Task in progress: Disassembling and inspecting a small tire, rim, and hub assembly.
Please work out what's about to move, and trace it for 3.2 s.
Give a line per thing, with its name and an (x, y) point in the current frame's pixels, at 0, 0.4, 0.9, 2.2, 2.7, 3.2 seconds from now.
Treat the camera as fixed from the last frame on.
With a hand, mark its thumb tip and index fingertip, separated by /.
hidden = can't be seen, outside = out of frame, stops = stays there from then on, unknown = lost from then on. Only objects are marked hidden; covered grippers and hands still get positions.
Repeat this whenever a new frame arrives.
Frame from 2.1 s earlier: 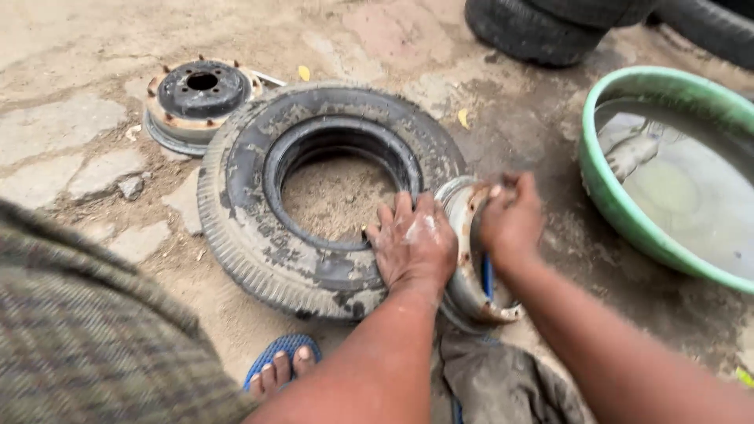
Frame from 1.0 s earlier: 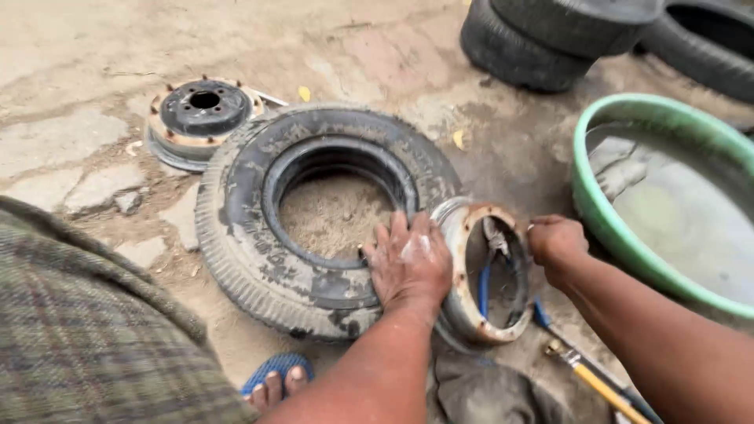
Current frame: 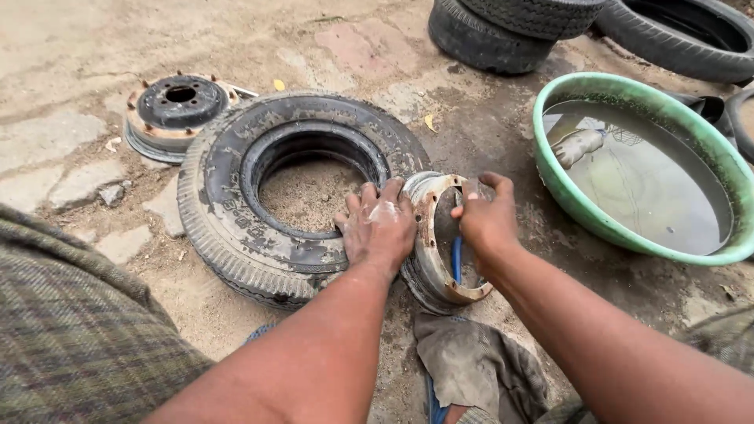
rusty metal rim half: (448, 243) (442, 233) (442, 246) (441, 238) (439, 224) (441, 226)
small piece of sandpaper: (474, 188) (439, 177) (457, 186) (464, 187) (445, 161) (453, 166)
right hand: (468, 198)/(483, 177) (448, 176)/(453, 161) (466, 177)/(468, 164) (453, 186)/(463, 180) (452, 156)/(447, 151) (456, 167)/(450, 161)

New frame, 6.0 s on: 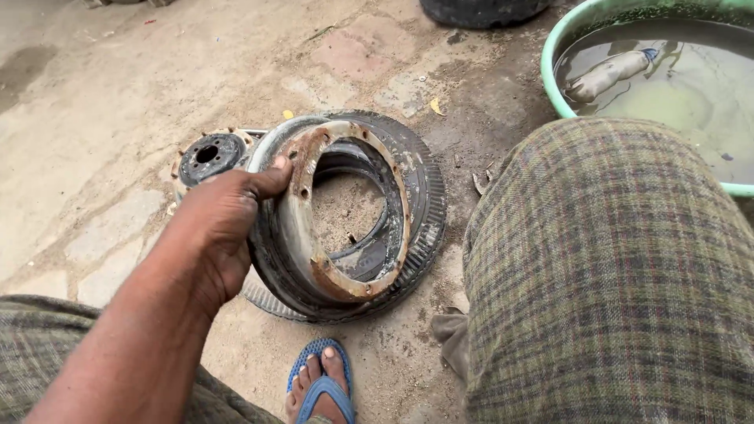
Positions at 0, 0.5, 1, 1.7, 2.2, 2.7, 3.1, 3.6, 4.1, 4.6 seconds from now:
rusty metal rim half: (333, 214) (328, 215) (370, 229) (357, 220) (360, 218) (367, 209) (377, 206) stops
long flat screwdriver with teal handle: hidden hidden hidden (276, 23) outside outside outside outside (243, 1) (270, 47)
left hand: (282, 164)/(298, 175) (310, 166)/(322, 163) (359, 178)/(369, 166) (368, 162)/(346, 139) (366, 163)/(334, 136) (374, 159)/(344, 141) (380, 171)/(337, 138) (388, 168)/(343, 131) (384, 174)/(341, 131) (386, 168)/(361, 135)

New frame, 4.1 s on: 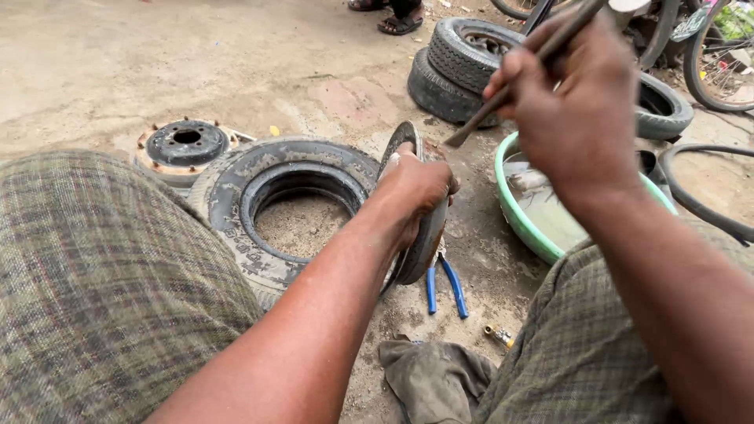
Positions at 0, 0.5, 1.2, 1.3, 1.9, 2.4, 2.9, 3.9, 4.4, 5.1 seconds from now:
long flat screwdriver with teal handle: (536, 65) (542, 85) (565, 78) (550, 87) (545, 90) (516, 72) (496, 51) (517, 89) (502, 59) (527, 74)
left hand: (446, 191)/(403, 156) (445, 189)/(416, 164) (448, 191)/(412, 163) (445, 188)/(409, 166) (452, 191)/(403, 154) (457, 178)/(435, 175) (454, 178)/(421, 159) (450, 184)/(447, 195) (451, 183)/(434, 173) (442, 189)/(442, 198)
right hand: (517, 56)/(523, 60) (524, 64)/(527, 69) (527, 65)/(535, 73) (517, 77)/(531, 80) (519, 72)/(531, 74) (500, 72)/(515, 50) (534, 37)/(525, 54) (509, 79)/(512, 83) (524, 58)/(521, 62) (518, 75)/(519, 81)

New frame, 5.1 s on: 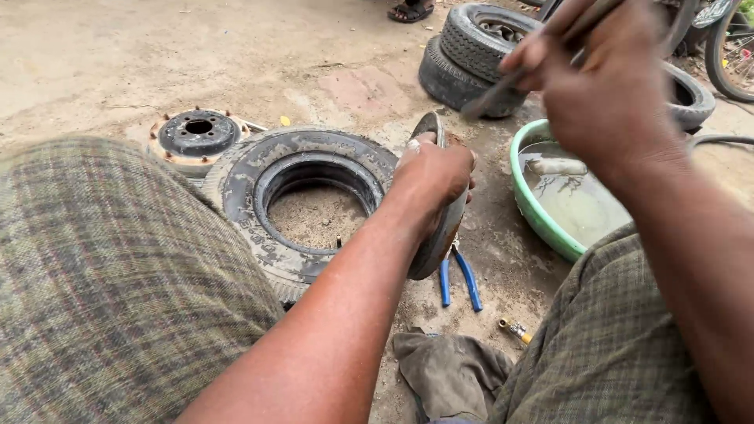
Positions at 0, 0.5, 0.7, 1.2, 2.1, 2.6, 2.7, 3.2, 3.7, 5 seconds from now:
rusty metal rim half: (438, 204) (436, 211) (432, 209) (430, 211) (424, 211) (422, 210) (419, 204) (423, 207) stops
long flat screwdriver with teal handle: (554, 45) (590, 75) (614, 72) (532, 71) (559, 44) (554, 42) (547, 57) (522, 41) (544, 57) (568, 51)
left hand: (457, 172)/(457, 182) (455, 165)/(460, 182) (442, 153)/(452, 170) (441, 150)/(448, 152) (441, 154)/(449, 162) (435, 146)/(439, 151) (432, 142)/(434, 153) (455, 162)/(440, 165) (451, 167)/(448, 170) (455, 167)/(448, 175)
right hand: (544, 47)/(545, 53) (559, 71)/(579, 58) (600, 58)/(622, 43) (524, 57)/(539, 49) (533, 46)/(544, 42) (516, 41)/(526, 41) (499, 65)/(513, 62) (541, 18)/(534, 35) (488, 73)/(502, 69) (481, 81)/(496, 87)

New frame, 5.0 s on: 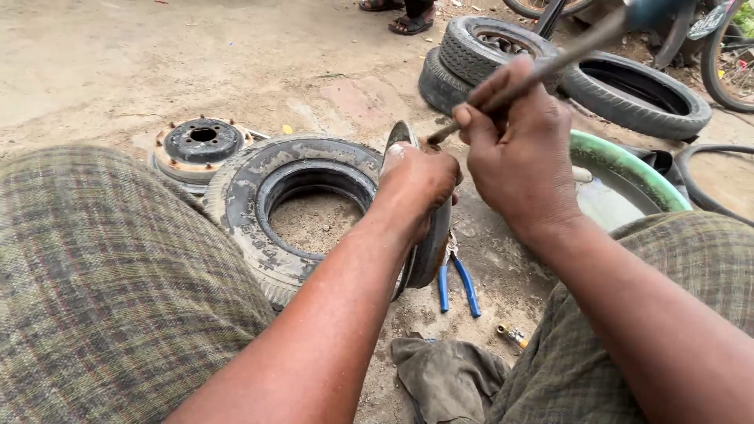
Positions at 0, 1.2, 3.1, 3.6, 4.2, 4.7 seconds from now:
rusty metal rim half: (424, 214) (425, 215) (404, 219) (412, 171) (369, 230) (336, 233)
long flat screwdriver with teal handle: (554, 65) (543, 71) hidden hidden (490, 325) (490, 325)
left hand: (450, 175)/(444, 183) (449, 176)/(440, 184) (411, 159)/(407, 165) (448, 175)/(418, 152) (378, 250)/(357, 239) (293, 224)/(270, 245)

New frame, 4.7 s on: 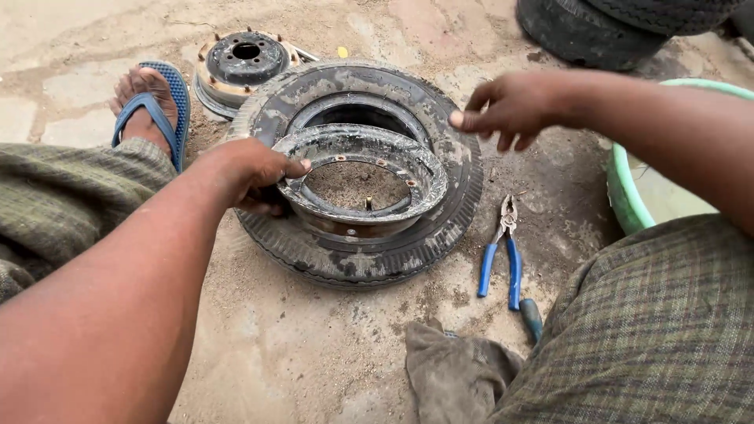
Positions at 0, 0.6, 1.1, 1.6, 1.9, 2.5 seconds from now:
rusty metal rim half: (360, 180) (379, 75) (369, 98) (362, 106) (358, 128) (357, 128)
left hand: (308, 164)/(285, 185) (319, 82)/(299, 73) (312, 114)/(296, 116) (304, 138)/(293, 153) (296, 132)/(270, 131) (376, 182)/(358, 181)
right hand: (453, 120)/(474, 127) (443, 109)/(448, 123) (441, 97)/(448, 106) (430, 101)/(438, 108) (424, 124)/(434, 122) (436, 90)/(451, 75)

